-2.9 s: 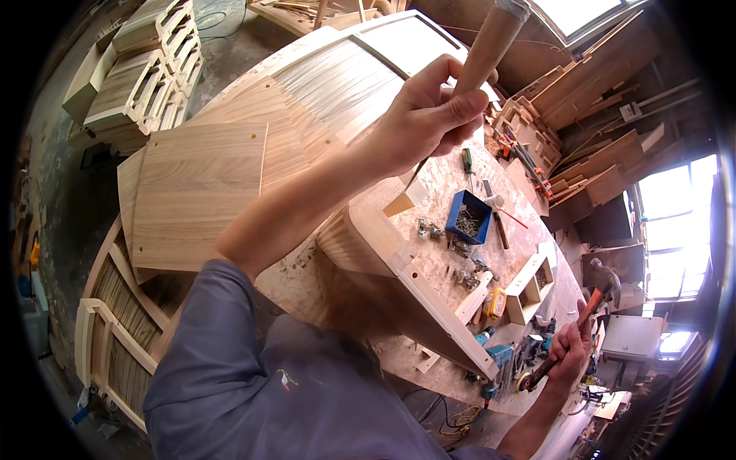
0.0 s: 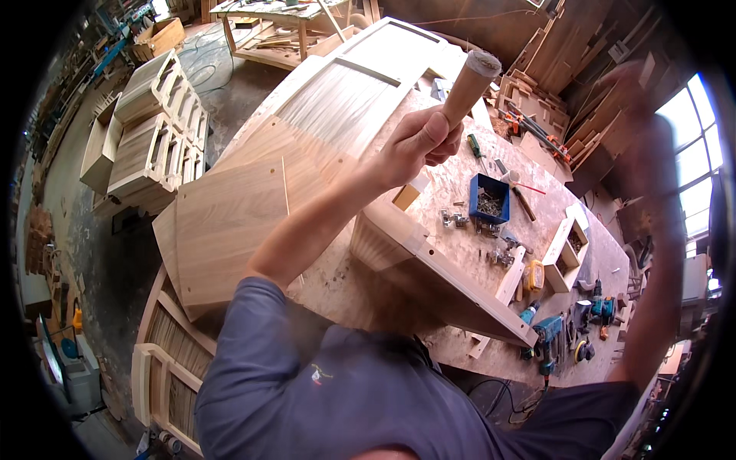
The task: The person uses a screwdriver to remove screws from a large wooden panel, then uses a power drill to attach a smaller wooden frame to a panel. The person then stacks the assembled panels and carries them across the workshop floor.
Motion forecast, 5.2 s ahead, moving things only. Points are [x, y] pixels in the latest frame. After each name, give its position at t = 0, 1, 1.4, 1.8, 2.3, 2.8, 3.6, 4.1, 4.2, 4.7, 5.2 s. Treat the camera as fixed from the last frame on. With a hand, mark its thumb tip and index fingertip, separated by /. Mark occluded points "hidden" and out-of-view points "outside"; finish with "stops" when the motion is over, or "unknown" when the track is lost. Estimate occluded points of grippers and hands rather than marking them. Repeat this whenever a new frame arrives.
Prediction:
wood-handled chisel: [447, 116] [466, 170] [542, 226] [534, 317] hidden hidden [529, 316] stops
claw hammer with orange handle: hidden [603, 194] [596, 191] [561, 280] [522, 292] [517, 294] [511, 296] stops
small framed wooden panel with curved rail: [428, 276] [419, 275] [427, 271] [420, 276] [424, 282] [405, 288] [366, 327] [412, 253] [421, 232] [441, 208] [442, 210]
left hand: [447, 118]/[449, 149] [393, 193]/[410, 173] [387, 189]/[402, 163] [387, 173]/[389, 164] [387, 171]/[392, 156] [355, 202]/[341, 182] [286, 323]/[267, 274] [297, 306]/[276, 272] [316, 289]/[299, 263] [386, 281]/[369, 276] [399, 277]/[383, 273]
right hand: [626, 85]/[615, 64] [521, 177]/[517, 165] [569, 201]/[568, 192] [554, 291]/[552, 285] [529, 298]/[527, 296] [516, 296]/[520, 292] [464, 355]/[446, 346] [517, 276]/[510, 251] [524, 259]/[518, 233] [511, 194]/[502, 177] [483, 181]/[487, 166]

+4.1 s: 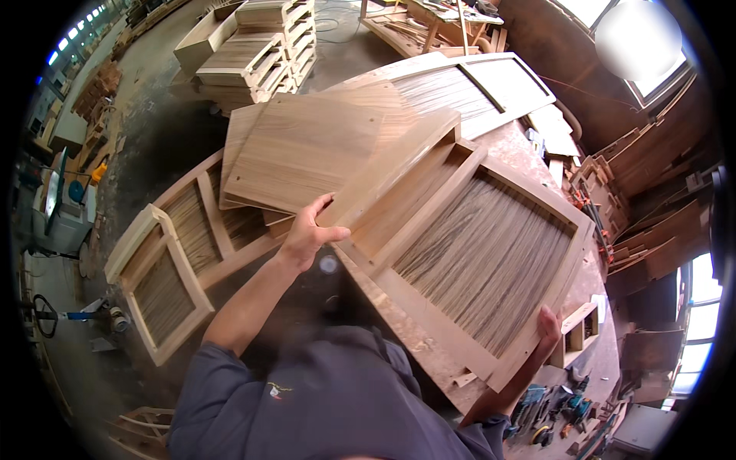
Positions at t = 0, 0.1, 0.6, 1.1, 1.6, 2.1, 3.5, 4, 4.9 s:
small framed wooden panel with curved rail: [460, 253] [476, 239] [497, 234] [492, 239] [494, 236] [499, 250] stops
small framed wooden panel with curved rail: [158, 287] [158, 287] [158, 287] [158, 287] [158, 287] [152, 292] [108, 313] [133, 291] [364, 336]
left hand: [347, 233]/[341, 197] [369, 231]/[362, 205] [423, 268]/[409, 257] [435, 272]/[421, 262] [211, 249]/[193, 251] [176, 236]/[156, 237] [175, 340]/[174, 326] [145, 311]/[145, 292] [221, 292]/[204, 251]
right hand: [546, 311]/[547, 289] [558, 299]/[560, 277] [563, 247]/[562, 231] [544, 227]/[552, 217] [531, 234]/[538, 222] [402, 272]/[397, 265] [81, 266]/[61, 273] [207, 314]/[189, 306] [481, 322]/[549, 329]

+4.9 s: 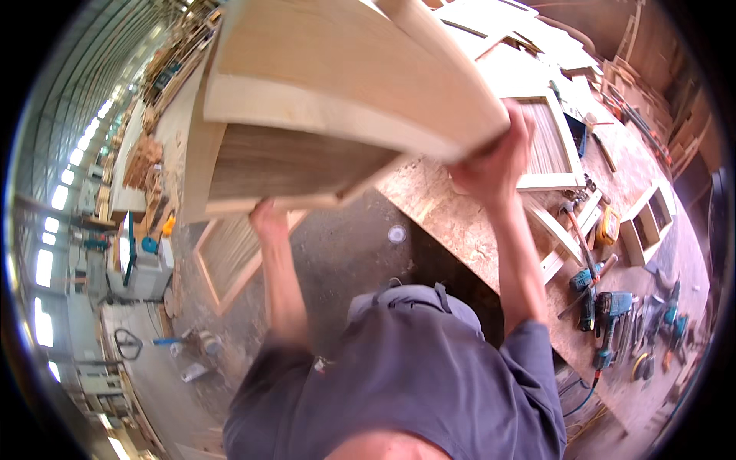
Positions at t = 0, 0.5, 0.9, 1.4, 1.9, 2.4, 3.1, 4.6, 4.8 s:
small framed wooden panel with curved rail: [322, 132] [355, 136] [469, 168] [542, 169] [519, 160] [516, 163] [470, 137] stops
stack of flat wooden boards with corner holes: [329, 125] [329, 125] [329, 125] [329, 125] [329, 125] [329, 125] [328, 127] [346, 123] [313, 160]
left hand: [267, 210]/[254, 187] [262, 230]/[269, 206] [408, 260]/[411, 236] [493, 255]/[501, 250] [489, 239]/[485, 236] [371, 249]/[373, 247] [283, 168]/[277, 172] [280, 171]/[286, 178] [253, 214]/[264, 222]
right hand: [454, 135]/[506, 99] [459, 66]/[458, 1] [530, 91]/[498, 49] [571, 106]/[549, 78] [553, 117]/[534, 86] [541, 107]/[525, 83] [382, 150]/[390, 148] [405, 55]/[420, 65] [352, 73]/[364, 85]

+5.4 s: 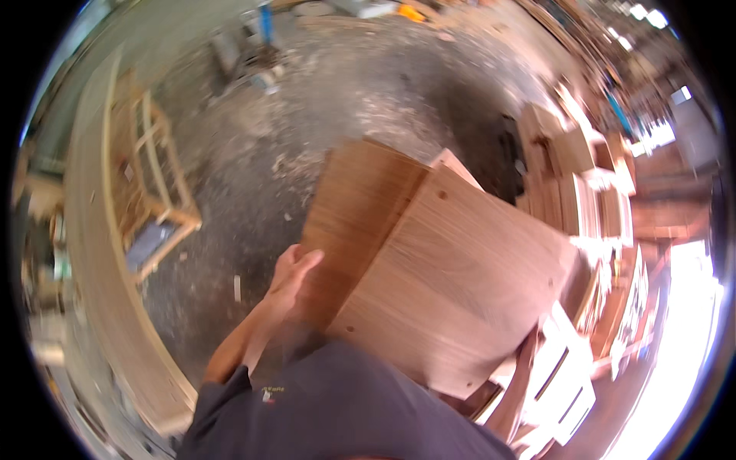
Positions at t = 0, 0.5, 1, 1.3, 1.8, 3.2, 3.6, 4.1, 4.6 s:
stack of flat wooden boards with corner holes: [437, 276] [350, 175] [352, 109] [382, 102] [450, 97] [511, 31] [517, 20] [521, 16] [525, 10]
left hand: [319, 252]/[316, 246] [223, 134]/[229, 141] [259, 57]/[267, 66] [314, 41]/[320, 50] [414, 36]/[409, 46] [468, 5]/[469, 14] outside/[487, 6] outside outside
right hand: [537, 317]/[527, 326] [471, 219]/[464, 236] [452, 165]/[445, 188] [449, 163]/[441, 183] [498, 153]/[486, 163] [552, 35]/[553, 43] [556, 26]/[557, 31] [553, 34]/[550, 38] [554, 25]/[554, 29]

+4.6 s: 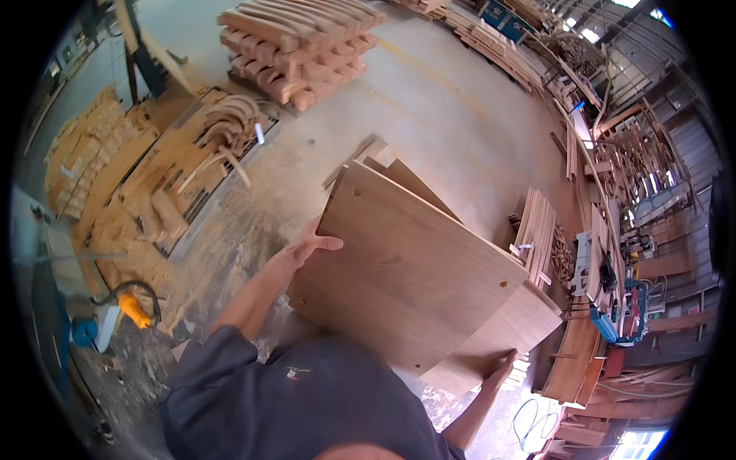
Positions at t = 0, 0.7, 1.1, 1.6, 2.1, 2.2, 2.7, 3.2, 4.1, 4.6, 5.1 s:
stack of flat wooden boards with corner holes: [414, 276] [481, 108] [476, 60] [449, 20] outside outside outside outside outside outside outside
left hand: [341, 245]/[348, 218] [443, 71]/[436, 68] [448, 34]/[442, 34] [426, 4]/[421, 5] outside outside outside outside outside outside outside
right hand: [517, 350]/[510, 345] [551, 172]/[545, 178] [533, 97]/[529, 104] [492, 41]/[488, 46] [443, 1]/[441, 5] outside outside outside outside outside outside

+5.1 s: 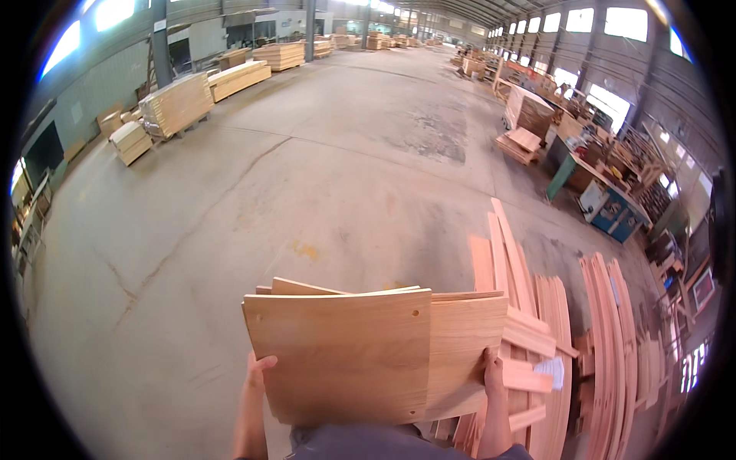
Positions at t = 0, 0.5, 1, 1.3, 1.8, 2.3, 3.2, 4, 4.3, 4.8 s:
stack of flat wooden boards with corner holes: [368, 354] [359, 204] [358, 138] [359, 120] [365, 95] [365, 82] [372, 66] [377, 61] [379, 59] [382, 55]
left hand: [275, 365]/[278, 346] [299, 191]/[302, 191] [317, 131]/[317, 134] [326, 114]/[326, 117] [341, 87]/[341, 89] [346, 76]/[346, 78] [356, 62]/[356, 63] [365, 56]/[365, 58] [366, 55]/[366, 57] [372, 50]/[372, 52]
right hand: [489, 350]/[485, 350] [449, 220]/[452, 234] [419, 144]/[419, 155] [411, 123]/[412, 133] [404, 101]/[404, 108] [399, 85]/[399, 90] [396, 70]/[395, 73] [398, 65]/[397, 68] [397, 61]/[397, 64] [399, 58]/[399, 61]

